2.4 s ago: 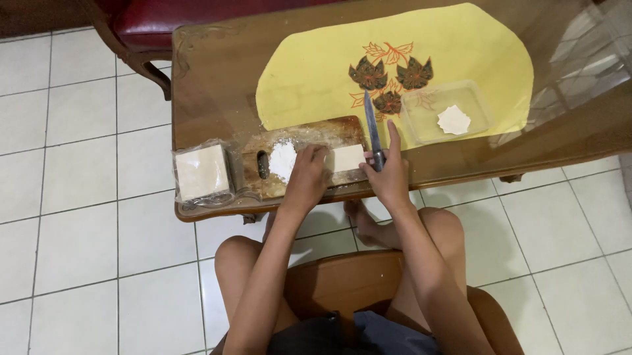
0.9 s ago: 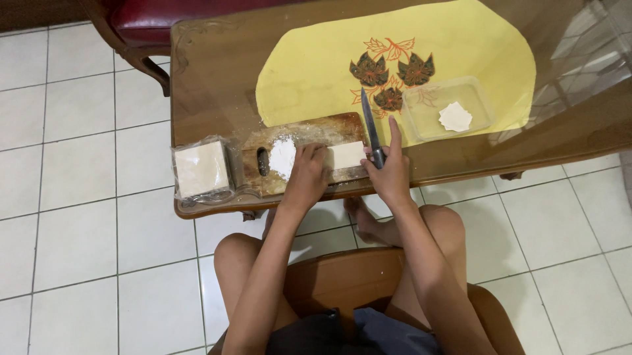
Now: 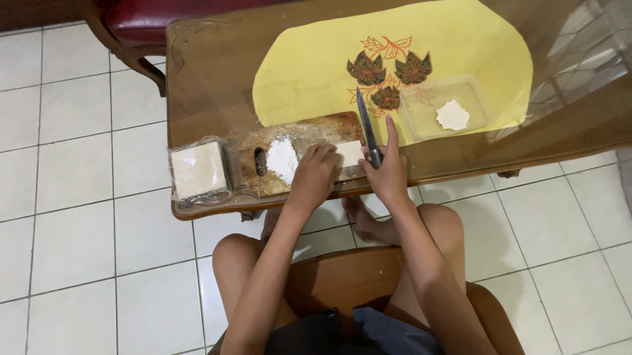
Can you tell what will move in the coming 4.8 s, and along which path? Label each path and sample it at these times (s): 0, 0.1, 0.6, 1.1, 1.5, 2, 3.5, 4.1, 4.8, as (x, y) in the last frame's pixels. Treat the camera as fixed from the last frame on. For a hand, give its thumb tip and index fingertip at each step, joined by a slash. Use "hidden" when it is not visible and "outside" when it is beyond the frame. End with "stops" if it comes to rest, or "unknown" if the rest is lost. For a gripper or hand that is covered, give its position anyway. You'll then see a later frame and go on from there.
black-handled knife: (369, 132) (370, 132) (353, 162) (343, 163) stops
right hand: (361, 164)/(390, 116) (361, 163)/(389, 116) (356, 190)/(356, 155) (342, 188)/(343, 159) (343, 189)/(343, 161) (342, 190)/(343, 161) stops

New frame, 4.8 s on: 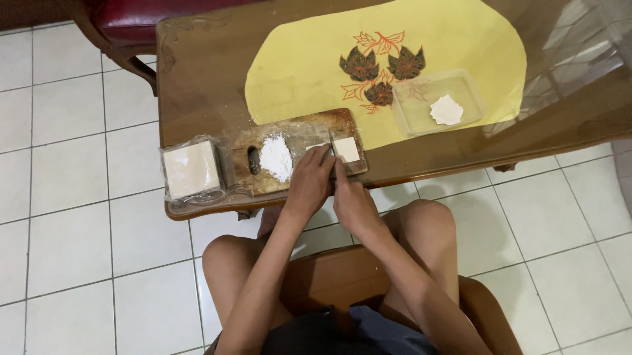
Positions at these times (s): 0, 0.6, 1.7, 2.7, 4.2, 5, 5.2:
black-handled knife: (334, 156) (334, 155) (333, 153) (339, 169) (371, 134) stops
left hand: (326, 170)/(331, 162) (324, 171)/(331, 162) (323, 171)/(330, 162) (322, 170)/(330, 163) (320, 150)/(322, 142) (352, 159)/(345, 137) (352, 163)/(347, 138)
right hand: (340, 191)/(339, 161) (340, 191)/(339, 162) (339, 190)/(339, 156) (347, 216)/(343, 178) (362, 164)/(385, 122) stops

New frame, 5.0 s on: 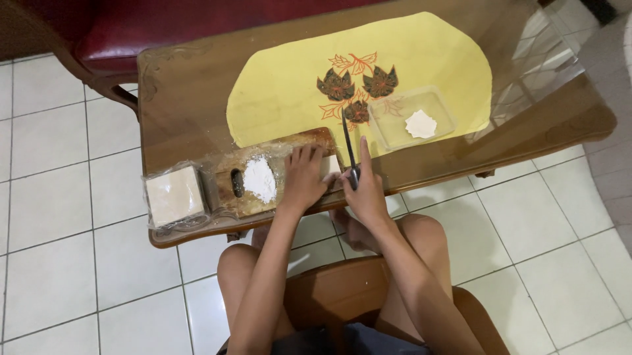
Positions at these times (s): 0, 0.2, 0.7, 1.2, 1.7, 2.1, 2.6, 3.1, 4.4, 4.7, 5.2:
black-handled knife: (351, 151) (351, 151) (351, 151) (353, 145) (351, 143) (354, 143) (352, 140) (354, 143) (467, 128) (475, 123) (435, 110)
small folded dough wrapper: (330, 166) (331, 166) (333, 167) (333, 169) (329, 169) (328, 170) (326, 169) (327, 167) (429, 112) (415, 124) (415, 124)
left hand: (335, 176)/(327, 154) (336, 179)/(329, 156) (335, 183)/(333, 155) (324, 176)/(334, 158) (330, 173)/(331, 157) (330, 173)/(330, 158) (328, 170)/(329, 159) (326, 169)/(332, 162) (302, 162)/(303, 149) (300, 163)/(300, 150) (280, 160)/(276, 150)
right hand: (344, 181)/(365, 137) (343, 181)/(363, 137) (344, 180)/(364, 137) (344, 173)/(369, 136) (341, 171)/(365, 137) (340, 172)/(366, 136) (340, 171)/(365, 136) (340, 173)/(365, 137) (436, 122)/(486, 113) (451, 114)/(496, 120) (414, 118)/(455, 98)

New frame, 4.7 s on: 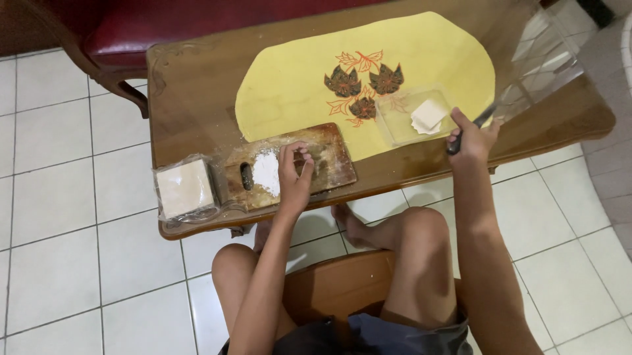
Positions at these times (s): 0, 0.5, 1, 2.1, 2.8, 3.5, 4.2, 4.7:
black-handled knife: (478, 121) (441, 107) (324, 146) (287, 194) (300, 185) (304, 177) (306, 171) (338, 153)
large square dough wrapper: hidden hidden hidden (183, 179) (183, 179) (184, 171) (218, 165) (286, 168)
left hand: (308, 158)/(308, 145) (289, 154)/(285, 145) (191, 184)/(178, 178) (198, 206)/(209, 195) (208, 195)/(195, 191) (189, 184)/(189, 182) (187, 170)/(193, 162) (256, 166)/(260, 161)
right hand: (454, 112)/(498, 119) (420, 114)/(460, 95) (329, 167)/(328, 142) (287, 208)/(288, 185) (297, 193)/(297, 168) (303, 186)/(303, 162) (302, 179)/(307, 154) (316, 160)/(339, 139)

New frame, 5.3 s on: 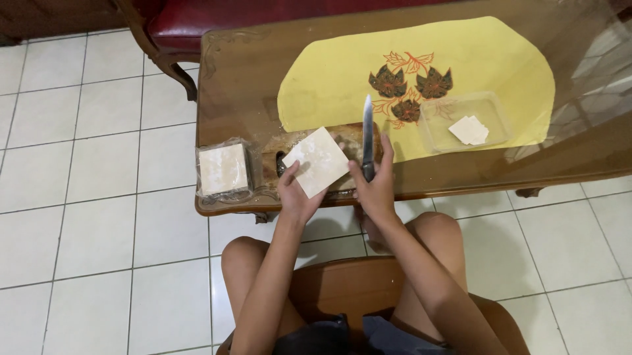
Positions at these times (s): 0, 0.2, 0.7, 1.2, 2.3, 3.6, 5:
black-handled knife: (368, 146) (346, 152) (312, 174) (313, 172) (313, 169) (319, 162) (323, 159)
left hand: (300, 159)/(312, 149) (291, 150)/(313, 141) (282, 158)/(301, 145) (284, 163)/(300, 149) (280, 160)/(301, 148) (293, 163)/(302, 152) (294, 168)/(300, 154)
right hand: (351, 161)/(384, 135) (348, 168)/(360, 137) (321, 192)/(311, 173) (325, 188)/(313, 171) (325, 185)/(312, 169) (327, 177)/(315, 163) (333, 175)/(321, 160)

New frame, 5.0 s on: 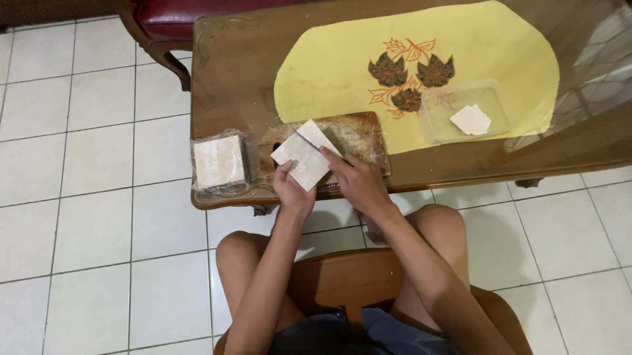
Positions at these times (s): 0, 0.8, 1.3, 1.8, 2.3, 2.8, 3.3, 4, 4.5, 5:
black-handled knife: (321, 151) (319, 150) (311, 159) (320, 151) (322, 149) (315, 154) (328, 145) (329, 146) (321, 157) (311, 169)
left hand: (292, 160)/(298, 145) (295, 161)/(301, 149) (297, 162)/(304, 150) (296, 163)/(304, 150) (296, 162)/(303, 148) (296, 160)/(305, 146) (295, 160)/(303, 144) (297, 159)/(304, 144) (306, 163)/(314, 145) (297, 163)/(304, 141)
right hand: (332, 167)/(319, 152) (335, 166)/(319, 154) (329, 174)/(313, 162) (334, 165)/(318, 153) (335, 165)/(320, 153) (333, 167)/(314, 156) (342, 161)/(326, 149) (342, 164)/(328, 150) (335, 169)/(319, 158) (333, 180)/(315, 172)

